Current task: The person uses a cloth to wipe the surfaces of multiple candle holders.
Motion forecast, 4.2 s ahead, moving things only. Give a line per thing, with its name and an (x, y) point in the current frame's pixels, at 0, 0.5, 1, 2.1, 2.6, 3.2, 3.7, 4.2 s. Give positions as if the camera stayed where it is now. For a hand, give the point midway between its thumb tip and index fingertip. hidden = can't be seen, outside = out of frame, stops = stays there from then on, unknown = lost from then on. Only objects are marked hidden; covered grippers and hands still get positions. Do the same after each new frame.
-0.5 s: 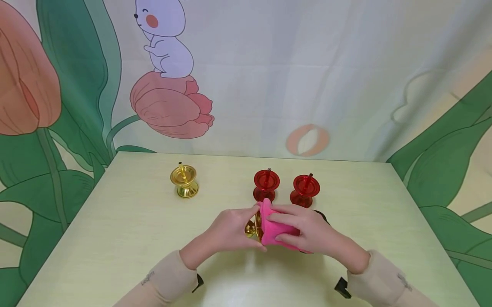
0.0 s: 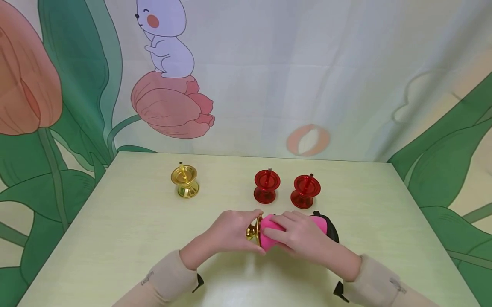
gold candle holder: (253, 232) (253, 232) (252, 235) (255, 231) (254, 234) (255, 232) (255, 230) (246, 221)
pink cloth with black trim: (298, 232) (295, 242) (296, 242) (291, 249) (293, 245) (293, 245) (291, 245) (295, 238)
left hand: (263, 227) (267, 228) (263, 229) (265, 225) (264, 228) (265, 227) (265, 223) (253, 215)
right hand: (266, 231) (268, 224) (266, 230) (269, 221) (265, 227) (267, 226) (267, 221) (279, 208)

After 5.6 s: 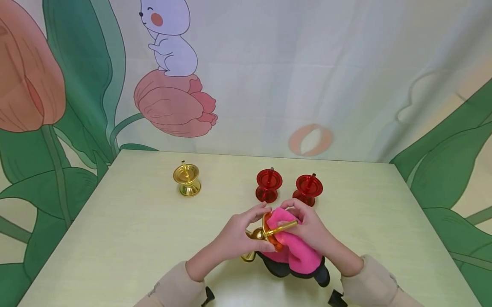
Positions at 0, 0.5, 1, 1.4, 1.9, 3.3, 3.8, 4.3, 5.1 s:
gold candle holder: (261, 234) (263, 224) (264, 224) (262, 232) (264, 224) (262, 235) (265, 221) (266, 222) (266, 229)
pink cloth with black trim: (296, 247) (293, 241) (294, 242) (298, 248) (296, 241) (299, 250) (295, 241) (297, 242) (297, 227)
left hand: (271, 221) (268, 210) (273, 216) (272, 220) (271, 211) (271, 218) (270, 210) (277, 214) (269, 212)
right hand: (276, 212) (279, 206) (280, 206) (277, 212) (281, 207) (277, 213) (281, 204) (281, 207) (286, 197)

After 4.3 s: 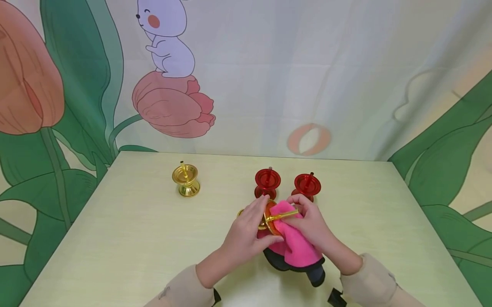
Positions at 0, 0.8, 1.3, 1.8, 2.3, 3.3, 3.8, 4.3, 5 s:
gold candle holder: (264, 221) (264, 228) (250, 208) (252, 207) (257, 212) (265, 213) (262, 210) (264, 216) (266, 209)
pink cloth with black trim: (295, 240) (295, 225) (282, 223) (272, 235) (275, 234) (285, 232) (282, 232) (288, 235) (286, 231)
left hand: (275, 213) (267, 211) (244, 190) (248, 192) (255, 196) (253, 190) (261, 194) (259, 192) (257, 192)
right hand: (280, 206) (284, 196) (281, 198) (270, 207) (273, 206) (280, 202) stops

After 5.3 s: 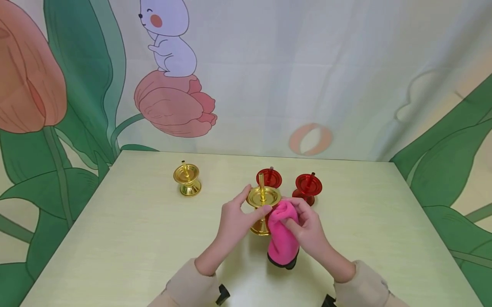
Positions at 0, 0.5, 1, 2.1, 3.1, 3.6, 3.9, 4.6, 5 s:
gold candle holder: (263, 208) (265, 217) (253, 207) (235, 180) stops
pink cloth with black trim: (284, 234) (289, 236) (289, 235) (293, 237) (293, 237) (294, 230) (295, 224) (296, 219) (296, 220)
left hand: (260, 191) (263, 196) (250, 188) (237, 170) (232, 174) (209, 173) (188, 171) (190, 173) (192, 173)
right hand: (279, 204) (284, 205) (287, 206) (293, 210) (293, 210) (293, 204) (293, 200) stops

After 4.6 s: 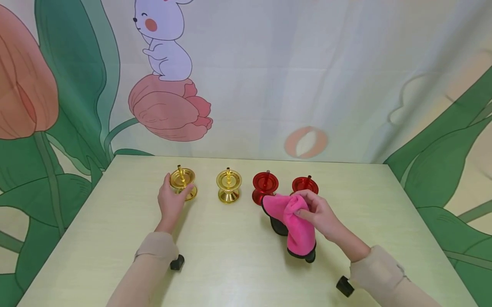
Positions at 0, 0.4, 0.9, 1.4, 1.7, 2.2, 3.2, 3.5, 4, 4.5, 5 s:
gold candle holder: (183, 183) (184, 184) (195, 198) (214, 210) (230, 223) (247, 225) (252, 222) (252, 222) (251, 224) (253, 226) (249, 230)
pink cloth with black trim: (293, 223) (293, 223) (287, 221) (283, 222) (281, 219) (278, 217) (280, 228) (278, 227) (291, 224) (283, 225) (293, 226)
left hand: (186, 177) (188, 177) (199, 186) (218, 199) (234, 208) (253, 208) (261, 212) (261, 209) (258, 215) (262, 216) (259, 221)
right hand: (290, 200) (289, 200) (287, 199) (285, 197) (284, 193) (275, 195) (276, 200) (276, 198) (279, 203) (266, 218) (266, 229)

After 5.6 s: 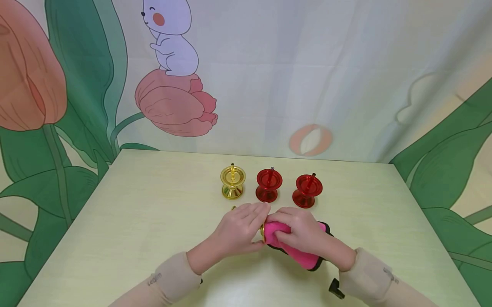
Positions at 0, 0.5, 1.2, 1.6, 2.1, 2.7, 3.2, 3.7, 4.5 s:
gold candle holder: (254, 228) (256, 230) (257, 224) (256, 229) (257, 231) (253, 221) (252, 214) (258, 221) (258, 229)
left hand: (267, 219) (266, 220) (268, 217) (267, 223) (267, 223) (260, 215) (260, 209) (267, 216) (269, 223)
right hand: (268, 221) (269, 225) (270, 221) (270, 224) (269, 223) (275, 214) (283, 202) (275, 210) (276, 216)

